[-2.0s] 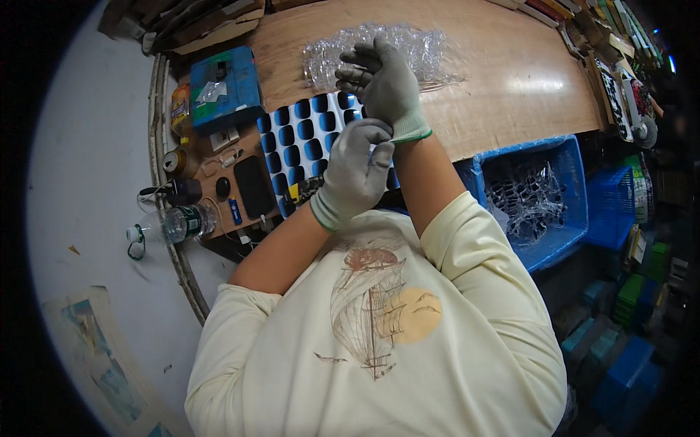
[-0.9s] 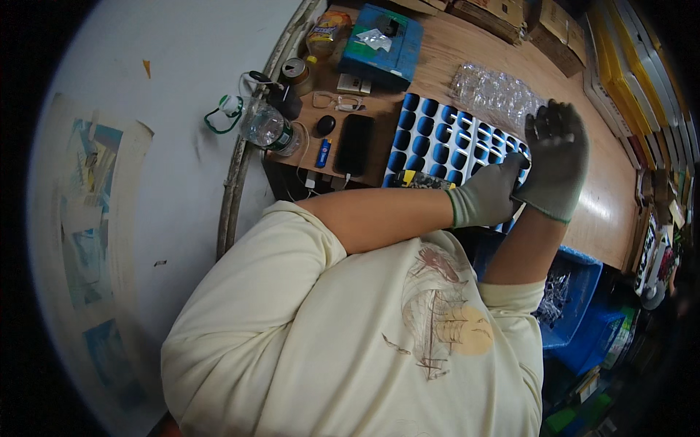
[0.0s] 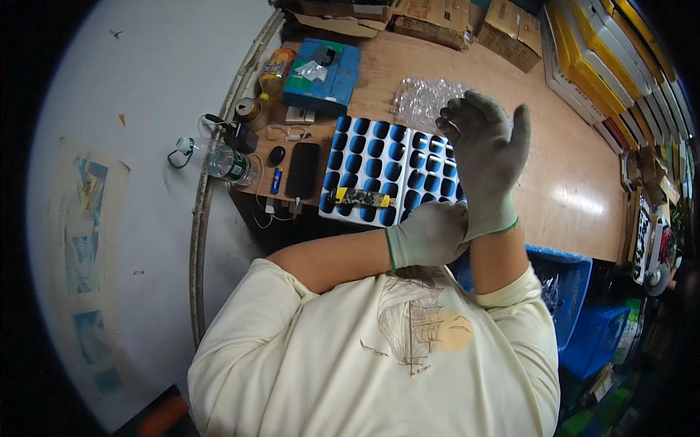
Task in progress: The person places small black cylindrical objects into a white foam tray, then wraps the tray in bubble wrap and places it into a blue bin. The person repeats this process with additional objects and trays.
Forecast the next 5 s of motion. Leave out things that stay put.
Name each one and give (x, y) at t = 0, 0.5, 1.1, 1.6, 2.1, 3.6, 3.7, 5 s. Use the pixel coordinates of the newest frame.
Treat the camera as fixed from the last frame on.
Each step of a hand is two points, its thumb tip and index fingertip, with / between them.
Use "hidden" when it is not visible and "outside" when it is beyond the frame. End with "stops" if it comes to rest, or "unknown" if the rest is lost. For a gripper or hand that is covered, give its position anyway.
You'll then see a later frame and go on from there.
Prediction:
clear glasses frame: hidden hidden hidden hidden hidden (399, 101) (398, 101) (370, 158)
dark sunglass lens: hidden (467, 152) (467, 152) (467, 152) (467, 152) (459, 164) (459, 165) (372, 172)
left hand: (462, 241)/(462, 230) (365, 102)/(369, 108) (389, 86)/(404, 101) (432, 108)/(425, 100) (373, 72)/(397, 75) (389, 102)/(381, 99) (393, 98)/(384, 98) (359, 183)/(367, 174)
right hand: (521, 110)/(465, 99) (353, 183)/(358, 169) (368, 163)/(358, 158) (357, 136)/(366, 132) (341, 165)/(351, 131) (461, 160)/(467, 167) (460, 161)/(465, 167) (377, 183)/(380, 165)

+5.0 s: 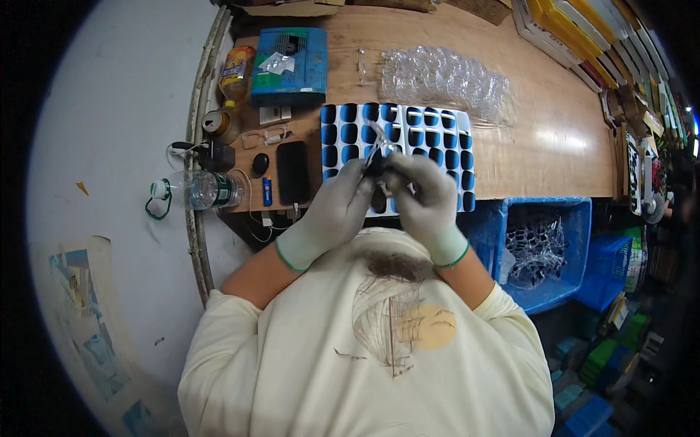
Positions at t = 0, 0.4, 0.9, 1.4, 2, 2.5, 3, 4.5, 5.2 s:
clear glasses frame: (376, 153) (444, 170) (418, 172) (389, 186) (421, 195) (448, 178) (423, 172) (364, 197) (398, 171)
dark sunglass lens: (380, 166) (464, 181) (428, 186) (380, 201) (447, 198) (481, 174) (432, 190) hidden hidden
dark sunglass lens: (328, 114) (328, 114) (328, 114) (328, 114) (321, 116) (316, 118) (304, 119) (370, 206) (391, 180)
left hand: (372, 183)/(375, 170) (433, 194)/(433, 185) (405, 195)/(400, 187) (375, 208)/(371, 199) (382, 97)/(379, 87) (335, 95)/(318, 91) (310, 116)/(309, 113) (356, 214)/(360, 206) (385, 193)/(387, 182)
right hand: (391, 180)/(391, 160) (456, 177)/(448, 182) (422, 181)/(417, 187) (388, 204)/(386, 200) (446, 209)/(452, 204) (473, 193)/(475, 191) (428, 206)/(430, 158) (376, 220)/(368, 214) (404, 199)/(399, 194)

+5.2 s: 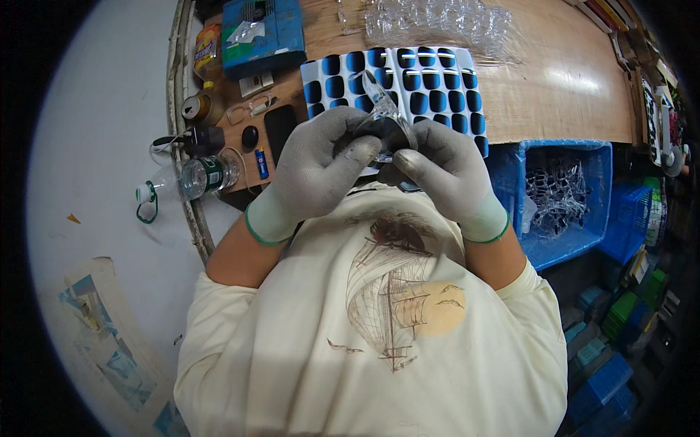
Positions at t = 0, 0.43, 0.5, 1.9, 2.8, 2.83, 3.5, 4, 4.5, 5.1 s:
clear glasses frame: (383, 122) (442, 103) (445, 103) (493, 100) stops
clear glasses frame: (345, 17) (345, 17) (345, 17) (336, 29) (465, 80) (469, 80) (483, 103) (489, 114) (481, 110) (430, 136)
dark sunglass lens: (382, 133) (432, 116) (434, 117) (489, 94) hidden hidden hidden hidden hidden hidden
dark sunglass lens: (446, 58) (446, 58) (446, 58) (446, 58) (500, 93) (503, 90) (502, 107) (508, 119) (498, 113) (456, 129)
left hand: (373, 152)/(375, 138) (442, 129)/(433, 116) (445, 129)/(433, 116) (340, 18)/(334, 27) (479, 106)/(469, 91) (483, 106)/(472, 92) (490, 127)/(486, 120) (499, 135)/(491, 136) (485, 131)/(477, 125) (423, 101)/(416, 99)
right hand: (398, 155)/(392, 150) (458, 131)/(448, 126) (463, 127)/(453, 125) (490, 109)/(494, 95) (499, 105)/(503, 89) (501, 104)/(504, 88) (507, 105)/(496, 109) (512, 124)/(504, 124) (498, 124)/(492, 121) (470, 139)/(472, 127)

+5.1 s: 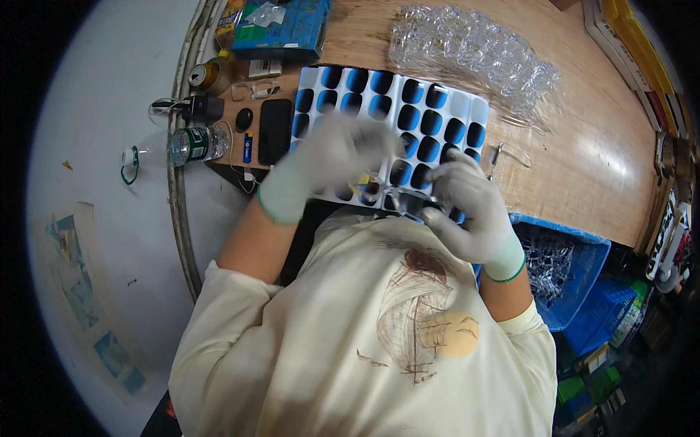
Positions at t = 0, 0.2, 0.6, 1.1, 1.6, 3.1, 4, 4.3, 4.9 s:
clear glasses frame: (394, 191) (406, 167) (467, 177) (476, 194) (479, 190) (491, 156) (498, 151) stops
clear glasses frame: hidden hidden hidden hidden hidden (392, 37) (346, 109) (443, 170) (471, 178)
dark sunglass lens: (413, 202) (432, 196) (443, 203) hidden hidden hidden hidden hidden hidden
dark sunglass lens: (331, 76) (330, 74) (419, 153) (466, 198) (471, 194) (493, 151) (498, 143) stops
dark sunglass lens: (436, 96) (436, 96) (436, 96) (436, 96) (436, 96) (436, 96) (439, 125) (468, 197) (472, 188)
left hand: (395, 156)/(395, 147) (341, 74)/(325, 61) (421, 149)/(417, 136) (465, 201)/(468, 184) (466, 200)/(460, 195) (404, 30)/(401, 36) (346, 143)/(350, 132) (431, 195)/(436, 173) (459, 204)/(454, 192)
right hand: (429, 214)/(437, 202) (440, 204)/(447, 199) (456, 205)/(467, 158) (470, 214)/(454, 205) (479, 210)/(466, 200) (480, 165)/(495, 162) (439, 136)/(445, 129) (472, 211)/(486, 186) (485, 192)/(472, 195)

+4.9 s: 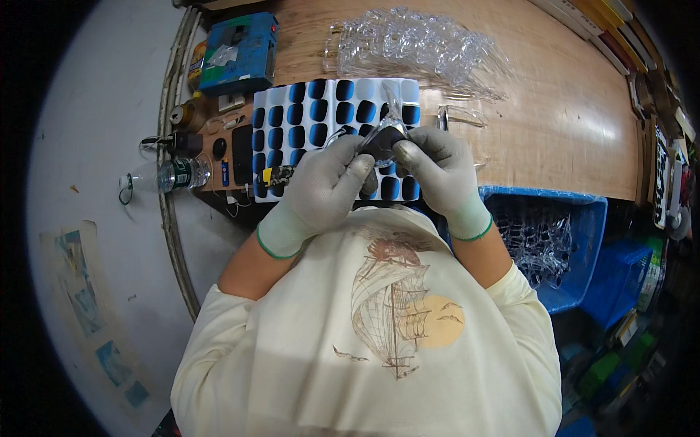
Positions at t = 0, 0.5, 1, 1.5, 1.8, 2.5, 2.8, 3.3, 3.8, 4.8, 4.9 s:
clear glasses frame: (383, 137) (378, 131) (344, 159) (392, 137) (386, 134) (390, 129) (391, 133) (466, 128) (450, 122) (454, 132) (454, 132)
clear glasses frame: (331, 48) (331, 48) (331, 48) (331, 48) (331, 48) (331, 48) (331, 48) (331, 48) (329, 46) (366, 119) (367, 120)
dark sunglass lens: (383, 143) (375, 138) (361, 164) (393, 153) hidden hidden hidden hidden hidden (454, 150) (454, 150)
dark sunglass lens: (296, 93) (296, 93) (320, 95) (349, 98) (382, 129) (388, 138) (388, 143) (467, 119) (449, 116) stops
dark sunglass lens: (345, 90) (345, 90) (345, 90) (345, 90) (345, 90) (345, 90) (345, 90) (345, 90) (345, 90) (372, 125) (373, 126)
left hand: (372, 159)/(374, 154) (361, 155)/(358, 152) (337, 103)/(343, 97) (338, 96)/(341, 90) (365, 121)/(371, 107) (377, 141)/(379, 139) (378, 152)/(382, 147) (358, 118)/(355, 102) (336, 44)/(327, 49) (365, 142)/(368, 137) (367, 142)/(370, 138)
right hand: (398, 145)/(394, 155) (380, 151)/(385, 151) (373, 176)/(376, 153) (388, 156)/(398, 110) (387, 148)/(381, 139) (395, 155)/(389, 157) (397, 157)/(396, 161) (452, 133)/(466, 127) (431, 122)/(451, 104) (386, 137)/(389, 117) (389, 139)/(396, 117)

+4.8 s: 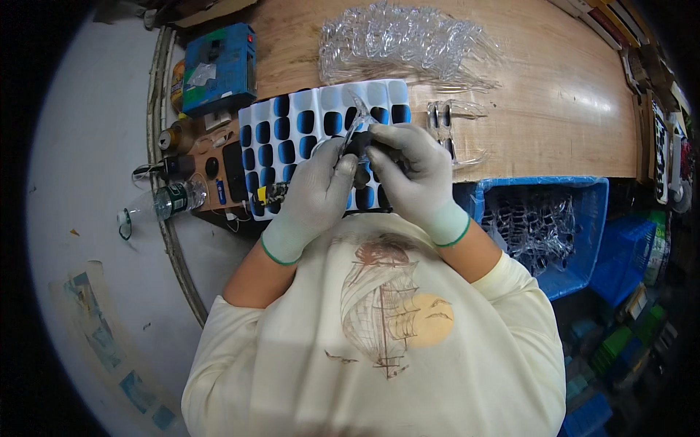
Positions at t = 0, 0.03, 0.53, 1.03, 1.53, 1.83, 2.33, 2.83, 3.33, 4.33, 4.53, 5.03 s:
clear glasses frame: (353, 133) (355, 134) (384, 163) (370, 149) (330, 188) (378, 144) (377, 152) (386, 151) (397, 147) (460, 113) stops
clear glasses frame: hidden hidden hidden hidden hidden hidden hidden hidden hidden (287, 67) (342, 123) (380, 141)
dark sunglass lens: (359, 144) (361, 146) (382, 174) (363, 159) (340, 194) (366, 168) hidden hidden hidden hidden hidden hidden
dark sunglass lens: (281, 106) (281, 106) (281, 106) (281, 106) (274, 110) (279, 104) (371, 151) (384, 162) (394, 157) (459, 114) stops
dark sunglass lens: (400, 114) (400, 114) (400, 114) (400, 114) (400, 114) (400, 114) (400, 114) (400, 114) (400, 114) (416, 113) (388, 118) (382, 156)
left hand: (354, 160)/(358, 152) (357, 161)/(360, 153) (374, 192)/(373, 177) (359, 174)/(355, 167) (294, 119)/(288, 114) (285, 104)/(273, 99) (358, 155)/(365, 143) (372, 169)/(373, 161) (386, 167)/(385, 153) (299, 79)/(303, 75) (338, 136)/(342, 126) (367, 176)/(372, 164)
right hand: (376, 153)/(377, 131) (379, 154)/(384, 131) (395, 175)/(394, 177) (375, 169)/(376, 170) (362, 200)/(359, 179) (375, 181)/(374, 133) (383, 173)/(375, 171) (394, 182)/(383, 174) (401, 172)/(403, 173) (418, 112)/(421, 117) (400, 127)/(398, 112) (402, 152)/(395, 149)

